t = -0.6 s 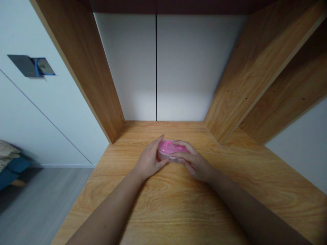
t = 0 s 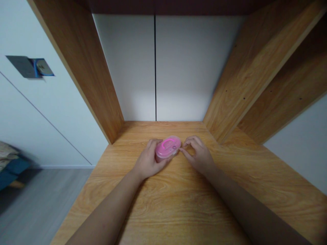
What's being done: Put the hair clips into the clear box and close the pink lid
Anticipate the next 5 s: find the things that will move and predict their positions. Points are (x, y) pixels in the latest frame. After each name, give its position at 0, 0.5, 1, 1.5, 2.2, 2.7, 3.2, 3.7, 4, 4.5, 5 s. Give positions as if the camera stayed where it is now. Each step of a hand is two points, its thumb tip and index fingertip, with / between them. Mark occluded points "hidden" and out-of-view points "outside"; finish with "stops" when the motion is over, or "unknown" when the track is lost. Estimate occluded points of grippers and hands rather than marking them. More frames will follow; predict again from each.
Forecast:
clear plastic box with hinged lid: (168, 150) (168, 150) (170, 151) (171, 151) (174, 154) (176, 156) (175, 154) stops
pink oval insert: (168, 147) (168, 147) (170, 149) (171, 150) (173, 153) (177, 153) (176, 152) stops
left hand: (170, 159)/(165, 143) (171, 161)/(165, 140) (172, 161)/(169, 143) (172, 162)/(169, 143) (171, 163)/(163, 135) (171, 166)/(156, 132) (169, 165)/(157, 132) stops
right hand: (183, 149)/(183, 147) (176, 150)/(176, 152) (178, 153)/(179, 154) (178, 153)/(179, 155) (183, 152)/(180, 147) (179, 158)/(180, 137) (178, 158)/(178, 138) (178, 157)/(176, 139) stops

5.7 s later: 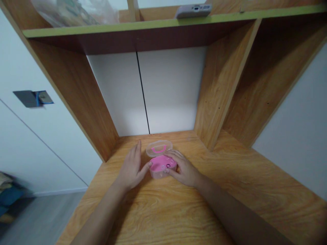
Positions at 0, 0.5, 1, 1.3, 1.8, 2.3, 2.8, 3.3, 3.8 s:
clear plastic box with hinged lid: (161, 167) (162, 166) (165, 147) (162, 165) stops
pink oval insert: (163, 163) (163, 163) (163, 164) (163, 165) (165, 163) (164, 164) (164, 165) (171, 153) (191, 145)
right hand: (166, 170)/(163, 155) (168, 172)/(164, 155) (167, 172)/(164, 157) (168, 172)/(165, 157) (168, 173)/(168, 156) (168, 172)/(168, 155) (169, 171)/(168, 156) (175, 158)/(179, 146) (190, 147)/(195, 140)

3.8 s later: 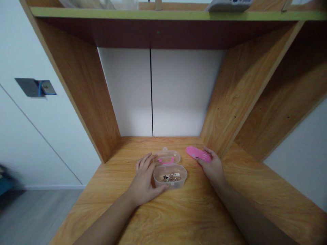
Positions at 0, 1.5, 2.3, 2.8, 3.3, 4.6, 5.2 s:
pink oval insert: (198, 154) (200, 156) (196, 162) (193, 168) (196, 148) (186, 149) (186, 149)
right hand: (198, 156)/(203, 149) (205, 160)/(200, 149) (203, 156)/(200, 153) (198, 160)/(194, 164) (197, 155)/(201, 143) (187, 176)/(183, 180) (185, 172)/(177, 169)

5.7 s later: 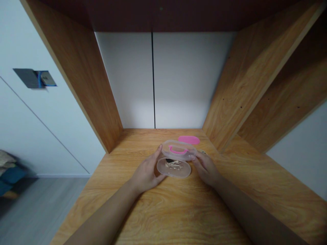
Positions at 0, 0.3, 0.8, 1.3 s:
bunch of metal hair clips: (174, 165) (176, 172) hidden hidden
left hand: (166, 174)/(159, 145) (170, 182)/(159, 145) (169, 186)/(169, 159) (164, 174)/(167, 154)
right hand: (190, 156)/(184, 155) (191, 155)/(189, 160) (192, 156)/(190, 163) (195, 157)/(190, 163)

